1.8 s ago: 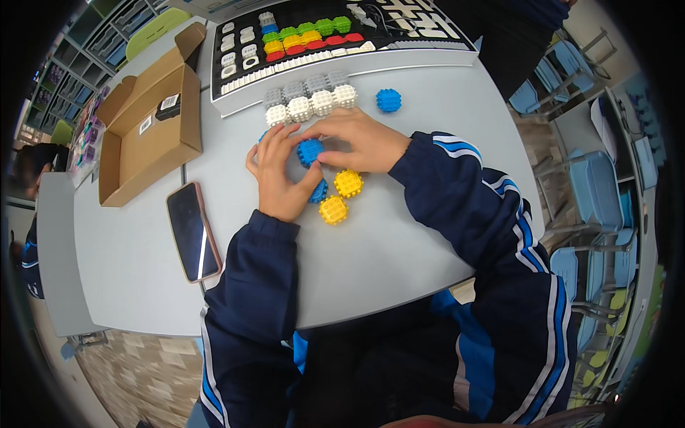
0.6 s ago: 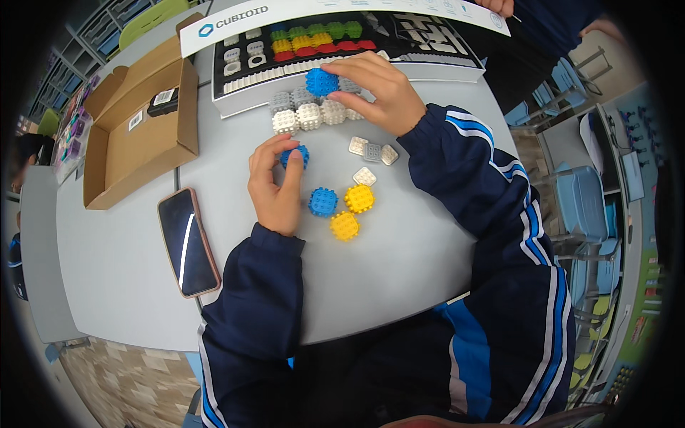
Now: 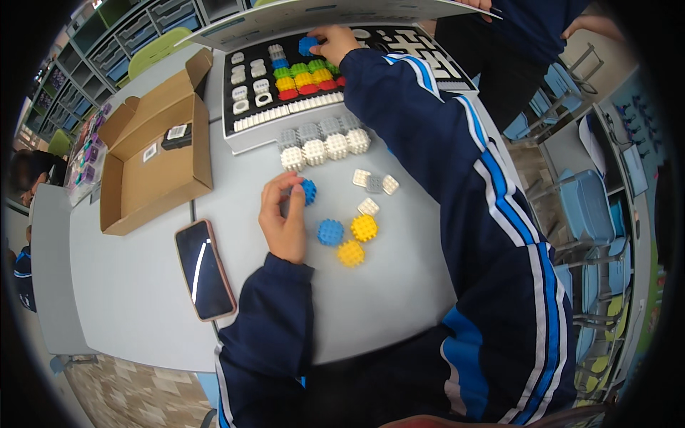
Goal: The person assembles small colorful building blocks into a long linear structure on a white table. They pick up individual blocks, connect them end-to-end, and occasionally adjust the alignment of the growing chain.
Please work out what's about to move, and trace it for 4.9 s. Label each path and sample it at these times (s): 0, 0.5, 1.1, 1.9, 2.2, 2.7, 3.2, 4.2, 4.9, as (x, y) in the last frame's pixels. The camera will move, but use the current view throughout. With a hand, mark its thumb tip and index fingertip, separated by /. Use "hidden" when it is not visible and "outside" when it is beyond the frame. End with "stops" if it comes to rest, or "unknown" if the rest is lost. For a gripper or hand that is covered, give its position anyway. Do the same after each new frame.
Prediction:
blue studded block: (308, 46) (297, 57) stops
blue studded block: (401, 144) (401, 144) (401, 144) (401, 144) (399, 144) (346, 52) (311, 58) stops
blue studded block: (305, 193) (308, 193) (307, 192) (305, 191) (302, 188) (299, 192) (305, 195) (305, 190) (330, 51)
left hand: (298, 187)/(300, 181) (299, 189)/(302, 184) (298, 190)/(302, 185) (293, 184)/(296, 177) (291, 181)/(292, 172) (290, 187)/(291, 179) (296, 194)/(298, 187) (266, 182)/(274, 173) (272, 190)/(283, 181)
right hand: (308, 50)/(308, 34) (299, 59)/(296, 48) (301, 62)/(295, 51) (366, 80)/(357, 70) (405, 155)/(396, 129) (351, 60)/(337, 39) (315, 62)/(304, 52) (308, 198)/(300, 181) (333, 47)/(323, 40)

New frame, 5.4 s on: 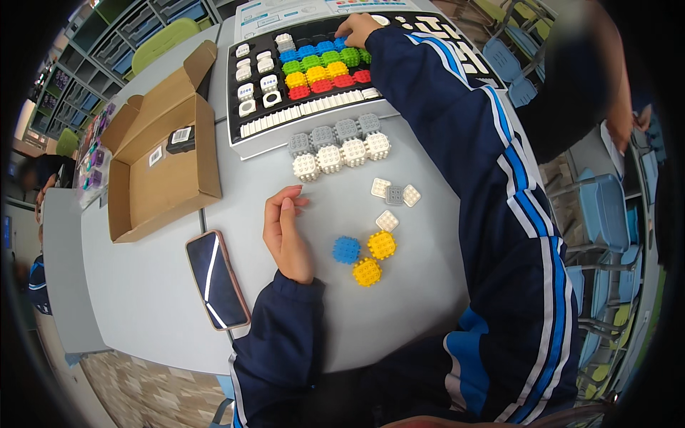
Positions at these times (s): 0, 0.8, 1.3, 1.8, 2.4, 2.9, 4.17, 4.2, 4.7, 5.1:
blue studded block: (346, 249) (346, 249) (341, 113) (360, 34) (363, 42) stops
yellow studded block: (381, 245) (381, 245) (381, 245) (381, 245) (381, 245) (381, 246) (357, 63) stops
right hand: (346, 39)/(333, 34) (339, 112)/(321, 101) (344, 121)/(325, 93) (359, 38)/(350, 27) (367, 35)/(352, 24) (385, 255)/(373, 246) (360, 66)/(347, 56) (360, 66)/(347, 57) (360, 57)/(347, 52) (361, 60)/(349, 56)

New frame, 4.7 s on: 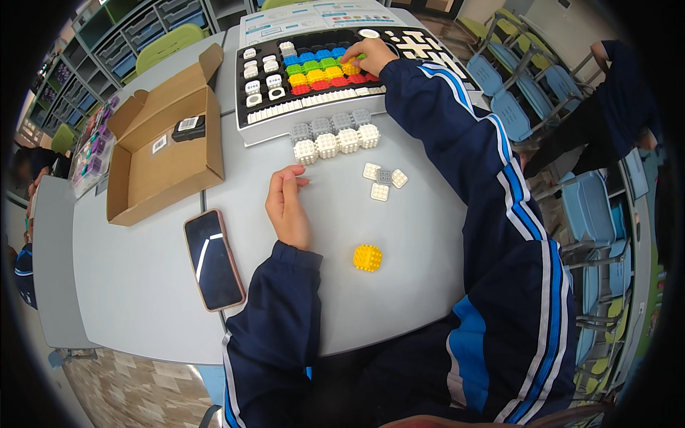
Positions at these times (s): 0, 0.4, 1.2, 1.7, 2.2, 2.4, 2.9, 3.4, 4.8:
yellow studded block: (367, 258) (367, 258) (367, 258) (367, 258) (367, 252) (358, 247) (366, 48) (368, 62) (369, 68)
right hand: (353, 64)/(341, 60) (354, 67)/(343, 63) (354, 66)/(342, 61) (374, 287)/(356, 268) (372, 270)/(356, 247) (366, 257)/(348, 241) (367, 50)/(357, 38) (368, 62)/(363, 48) (373, 105)/(365, 92)

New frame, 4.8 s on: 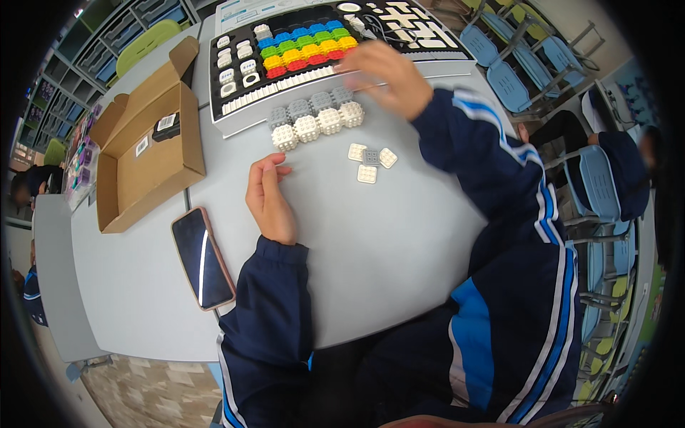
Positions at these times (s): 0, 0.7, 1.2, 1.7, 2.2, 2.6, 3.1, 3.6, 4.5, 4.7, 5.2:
gray square plate: (371, 156) (385, 134) (390, 132) (390, 131) (390, 131) (390, 131) (390, 131) (387, 133) (390, 55) (387, 57) (383, 59)
white square plate: (356, 152) (356, 152) (367, 158) (373, 159) stops
left hand: (268, 162)/(284, 159) (361, 188)/(356, 164) (367, 184)/(358, 154) (371, 185)/(359, 154) (373, 184)/(361, 154) (369, 184)/(358, 156) stops
right hand: (352, 82)/(342, 69) (380, 145)/(377, 129) (385, 130)/(383, 116) (382, 135)/(375, 119) (394, 55)/(382, 60) (405, 62)/(378, 64) (399, 58)/(380, 54) (380, 137)/(383, 119) (384, 54)/(398, 54) (381, 57)/(393, 55) (375, 54)/(386, 51)

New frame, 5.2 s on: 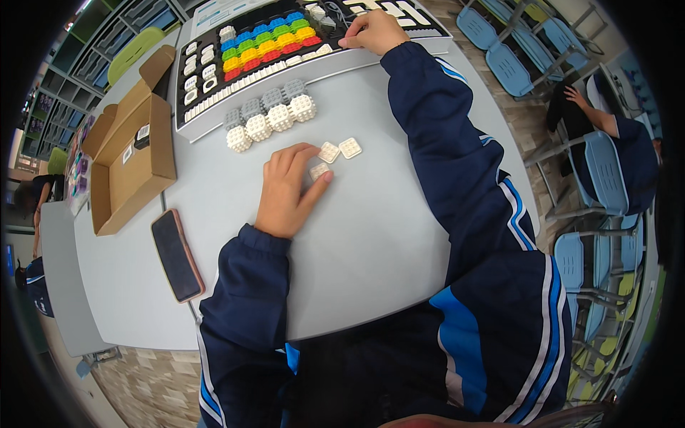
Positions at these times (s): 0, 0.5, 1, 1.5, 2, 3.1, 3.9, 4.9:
white square plate: (350, 148) (346, 149) (330, 148) (317, 161) (321, 116) (330, 40) (323, 47) (340, 45)
white square plate: (329, 152) (329, 152) (327, 153) (317, 166) (320, 120) (325, 44) (319, 50) hidden
white square plate: (320, 171) (320, 174) (320, 169) (317, 173) (319, 125) (320, 47) (315, 51) hidden
left hand: (325, 177)/(318, 151) (321, 182)/(305, 147) (322, 181)/(312, 150) (298, 185)/(291, 134) (293, 181)/(291, 139) (293, 173)/(297, 142) (294, 171)/(301, 147) (243, 128)/(223, 118)
right hand: (339, 41)/(352, 36) (349, 159)/(339, 133) (342, 157)/(326, 143) (330, 172)/(317, 153) (329, 128)/(315, 113) (325, 48)/(319, 35) (329, 45)/(319, 38) (265, 112)/(277, 72)

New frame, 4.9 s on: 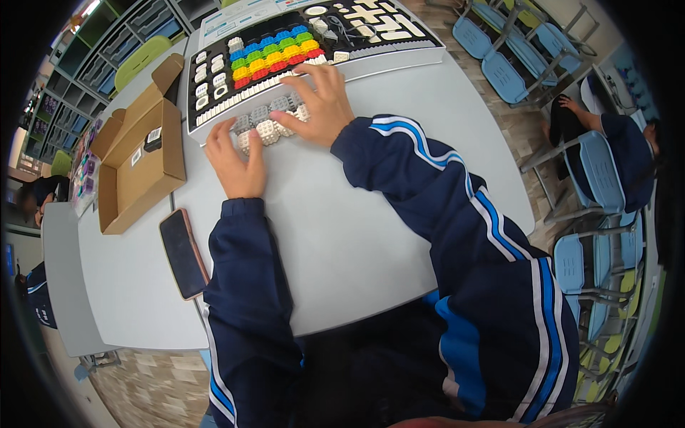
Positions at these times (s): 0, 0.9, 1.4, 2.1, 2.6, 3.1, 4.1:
white studded block: (246, 141) (294, 160) (310, 169) (305, 173) (305, 177) (298, 181) (273, 177)
white studded block: (268, 132) (309, 142) (319, 151) (313, 154) (311, 157) (307, 162) (307, 162)
white studded block: (286, 125) (321, 126) (324, 131) (320, 133) (318, 136) (320, 136) (315, 139)
white studded block: (303, 113) (330, 110) (334, 110) (331, 112) stops
left hand: (253, 132)/(235, 122) (265, 161)/(267, 155) (268, 171)/(275, 161) (269, 173)/(270, 163) (315, 182)/(294, 145) (298, 189)/(275, 140) (293, 174)/(271, 160)
right hand: (275, 117)/(286, 80) (302, 149)/(327, 100) (311, 191)/(316, 118) (306, 195)/(311, 127) (308, 196)/(310, 126) (317, 189)/(308, 120) (334, 140)/(325, 114)

